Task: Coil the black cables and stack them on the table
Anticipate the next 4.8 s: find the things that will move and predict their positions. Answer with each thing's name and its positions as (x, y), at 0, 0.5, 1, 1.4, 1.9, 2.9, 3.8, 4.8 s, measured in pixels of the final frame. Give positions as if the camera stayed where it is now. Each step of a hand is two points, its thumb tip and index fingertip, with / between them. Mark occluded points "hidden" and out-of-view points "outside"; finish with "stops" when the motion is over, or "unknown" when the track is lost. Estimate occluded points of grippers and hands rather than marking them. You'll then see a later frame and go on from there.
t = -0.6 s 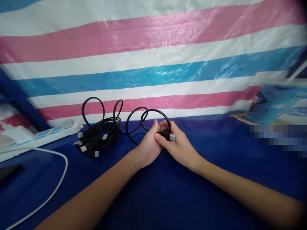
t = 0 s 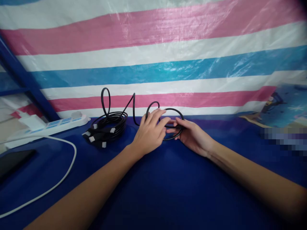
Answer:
black HDMI cable: (161, 119) (157, 123) (144, 117) (159, 118) (160, 127) (160, 127) (162, 118) (166, 125)
left hand: (163, 127)/(169, 119) (163, 125)/(160, 114) (137, 110)/(142, 112) (157, 116)/(163, 114) (160, 119)/(164, 119) (160, 129)/(162, 128) (163, 118)/(164, 111) (191, 137)/(201, 148)
right hand: (175, 118)/(174, 124) (168, 121)/(172, 130) (160, 135)/(161, 121) (169, 119)/(167, 122) (163, 117)/(165, 125) (158, 120)/(158, 118) (169, 110)/(166, 113) (159, 117)/(156, 118)

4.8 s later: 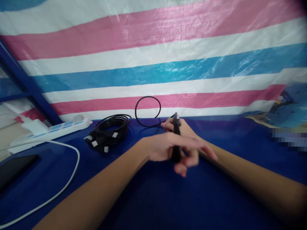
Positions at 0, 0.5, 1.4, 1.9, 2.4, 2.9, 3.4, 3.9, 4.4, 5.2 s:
black HDMI cable: (170, 128) (183, 126) (167, 130) (169, 130) (168, 132) (180, 124) (165, 123) (166, 123) (168, 123) (172, 107)
right hand: (162, 119)/(159, 120) (163, 121)/(170, 130) (168, 122)/(169, 122) (171, 121)/(168, 117) (165, 116)/(165, 122) (178, 111)/(175, 111) (170, 116)/(165, 117) (170, 115)/(166, 120) (164, 120)/(167, 127) (177, 99)/(179, 90)

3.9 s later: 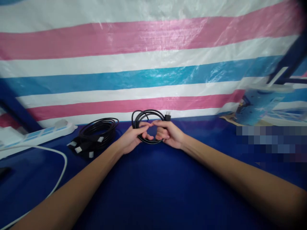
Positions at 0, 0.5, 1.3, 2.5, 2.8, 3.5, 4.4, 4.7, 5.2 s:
black HDMI cable: (149, 126) (142, 128) (146, 111) hidden hidden (146, 116) (156, 118) (156, 129) (152, 130)
left hand: (150, 125)/(151, 124) (153, 129)/(157, 127) (152, 108)/(150, 107) unknown
right hand: (152, 118)/(149, 123) (148, 122)/(150, 129) (155, 104)/(156, 96) unknown

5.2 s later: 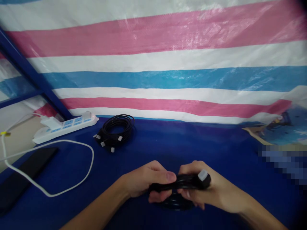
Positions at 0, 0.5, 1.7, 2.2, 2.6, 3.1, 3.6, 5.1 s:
black HDMI cable: (178, 188) (199, 139) (196, 137) (191, 136) (195, 137) stops
black HDMI cable: (116, 128) (116, 128) (116, 128) (116, 128) (111, 111) (173, 157) (173, 167) (174, 159)
left hand: (175, 172)/(163, 200) (152, 144)/(154, 141) (184, 136)/(186, 130) (94, 137)/(105, 132) (103, 113)/(104, 115) (169, 104)/(159, 116) (157, 146)/(154, 139) (145, 147)/(155, 167)
right hand: (180, 195)/(181, 194) (193, 148)/(188, 145) (208, 132)/(205, 129) (194, 141)/(190, 134) (200, 140)/(195, 136) (184, 177)/(178, 143) (186, 154)/(183, 142) (172, 167)/(166, 150)

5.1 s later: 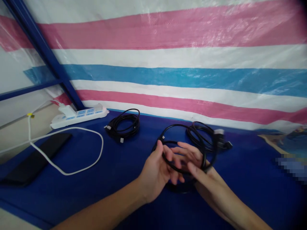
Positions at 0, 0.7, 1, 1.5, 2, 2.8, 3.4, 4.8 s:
black HDMI cable: (185, 157) (193, 200) (195, 221) (179, 158) (184, 159) (190, 184) (192, 185) (172, 155)
left hand: (159, 140)/(169, 159) (180, 157)/(176, 168) (184, 200)/(186, 201) (165, 145)/(166, 151) (170, 151)/(169, 159) (204, 174)/(205, 165) (189, 182)/(183, 168) (158, 136)/(159, 137)
right hand: (187, 161)/(179, 146) (199, 198)/(193, 202) (183, 191)/(175, 181) (182, 184)/(176, 168) (176, 185)/(173, 177) (190, 158)/(193, 178) (184, 173)/(179, 173) (185, 193)/(173, 160)

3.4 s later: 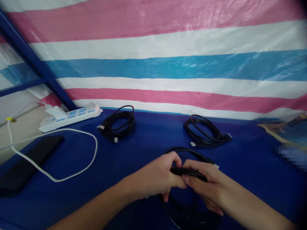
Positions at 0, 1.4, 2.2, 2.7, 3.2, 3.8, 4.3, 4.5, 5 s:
black HDMI cable: (189, 184) (166, 153) (186, 176) (177, 169) (187, 164) (180, 166) (186, 183) (183, 188) (182, 198)
left hand: (186, 183)/(180, 167) (151, 133)/(153, 134) (170, 151)/(170, 150) (176, 162)/(175, 158) (168, 140)/(164, 134) (178, 151)/(177, 162) (186, 169)/(178, 168) (190, 172)/(184, 179) (181, 165)/(168, 168)
right hand: (181, 172)/(175, 172) (180, 200)/(167, 160) (193, 155)/(184, 149) (175, 161)/(183, 172) (194, 148)/(204, 165) (184, 150)/(192, 169) (188, 162)/(188, 165) (187, 164)/(182, 157) (178, 169)/(194, 189)

